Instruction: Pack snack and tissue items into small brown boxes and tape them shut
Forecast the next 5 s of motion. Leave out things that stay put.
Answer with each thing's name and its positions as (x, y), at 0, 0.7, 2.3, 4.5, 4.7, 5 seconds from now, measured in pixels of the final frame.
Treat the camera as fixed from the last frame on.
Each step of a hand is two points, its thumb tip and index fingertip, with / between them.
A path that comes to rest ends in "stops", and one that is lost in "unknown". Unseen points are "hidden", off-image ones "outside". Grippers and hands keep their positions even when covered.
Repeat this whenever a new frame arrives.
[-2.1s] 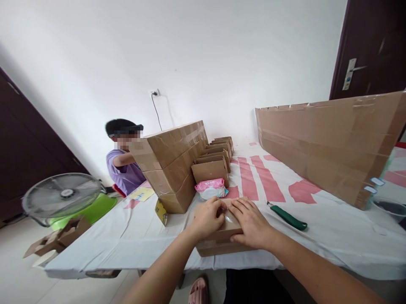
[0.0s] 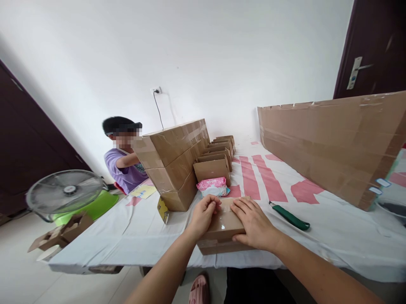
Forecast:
strip of clear tape: (221, 216) (221, 208) (338, 275) hidden hidden hidden
right hand: (233, 241)/(230, 209) (231, 234)/(232, 203) (341, 278)/(327, 271) unknown

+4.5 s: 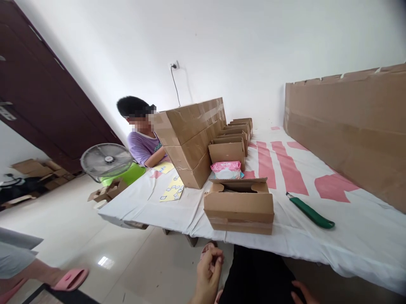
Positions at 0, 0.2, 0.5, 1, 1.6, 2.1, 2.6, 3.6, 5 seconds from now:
small brown cardboard box: (239, 208) (239, 208) (239, 208) (239, 208) (240, 209) (237, 225) (236, 218) (225, 207) (221, 194)
Super Meal snack packet: hidden hidden hidden (237, 197) (237, 197) (237, 197) (241, 226) (235, 142) (255, 226)
left hand: (221, 255)/(224, 258) (224, 256)/(226, 257) (200, 224)/(200, 215) (216, 196)/(214, 200) (223, 216)/(220, 207) (228, 232)/(228, 225) (216, 218)/(222, 215) (223, 139)/(219, 131) (227, 196)/(232, 184)

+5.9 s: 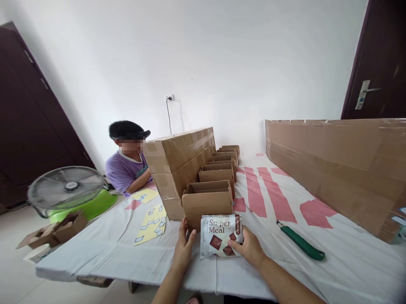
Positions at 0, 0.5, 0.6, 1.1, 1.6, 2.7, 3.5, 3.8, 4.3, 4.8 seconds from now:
Super Meal snack packet: (221, 236) (213, 232) (211, 231) (208, 231) stops
left hand: (192, 229)/(185, 218) (202, 237)/(191, 222) (205, 238)/(192, 222) (199, 235)/(191, 224) (199, 235)/(192, 225) (199, 235)/(192, 226) (199, 233)/(191, 224) (194, 231)/(191, 225) stops
right hand: (230, 241)/(234, 231) (235, 237)/(233, 223) (234, 241)/(231, 224) (234, 243)/(232, 228) (233, 245)/(230, 234) (234, 244)/(231, 241) (235, 245)/(231, 239) (236, 244)/(232, 241) stops

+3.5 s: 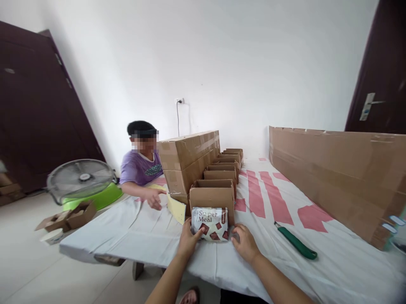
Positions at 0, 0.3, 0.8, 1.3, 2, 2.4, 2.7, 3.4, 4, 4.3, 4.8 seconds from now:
Super Meal snack packet: (209, 225) (210, 225) (211, 224) (210, 225) (210, 225) (211, 224) (210, 224) (210, 223) (212, 222) (212, 222) (211, 217)
left hand: (202, 226)/(195, 218) (198, 224)/(196, 219) (199, 223)/(196, 220) (199, 223)/(196, 219) (200, 226)/(195, 220) (204, 228)/(196, 219) (204, 228)/(195, 220) (203, 227)/(195, 220) (207, 234)/(206, 226) (208, 236)/(211, 225) (210, 238)/(212, 220)

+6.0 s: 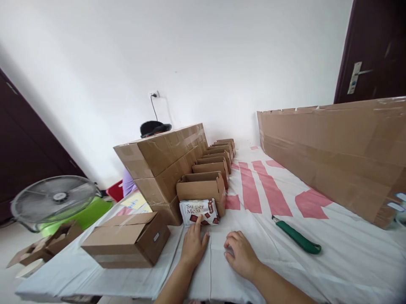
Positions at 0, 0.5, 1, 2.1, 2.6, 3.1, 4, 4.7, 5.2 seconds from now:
small brown box with white label: (127, 240) (127, 240) (139, 239) (193, 261) (219, 256) (222, 262) outside (201, 254) (184, 255)
left hand: (205, 231)/(202, 215) (159, 208)/(159, 205) (143, 213)/(137, 212) (201, 220)/(193, 211) (212, 222)/(211, 214) (205, 219)/(209, 216) (202, 215)/(204, 217) (194, 226)/(202, 213) (183, 233)/(196, 216)
right hand: (228, 253)/(225, 250) (229, 254)/(225, 250) (228, 253)/(225, 250) (205, 298)/(219, 231) (238, 264)/(235, 236) (242, 263)/(239, 239) (241, 264)/(243, 240) (242, 264)/(239, 239) (277, 234)/(273, 219)

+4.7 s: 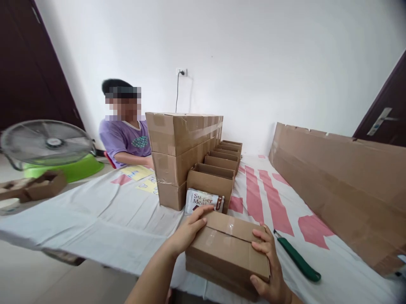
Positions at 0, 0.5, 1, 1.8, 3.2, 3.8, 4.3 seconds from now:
small brown box with white label: (227, 253) (219, 249) (217, 252) (214, 257) (216, 255) stops
green utility knife: (298, 258) (298, 258) (295, 222) (231, 224) (249, 235) (287, 240) (297, 265)
left hand: (206, 218)/(213, 207) (197, 223)/(207, 209) (194, 237)/(206, 206) (195, 233)/(207, 206) stops
right hand: (252, 273)/(253, 246) (285, 251)/(282, 235) (296, 229)/(293, 221) (231, 229)/(219, 222) (255, 242)/(240, 232) (294, 252)/(277, 237) (290, 265)/(285, 257)

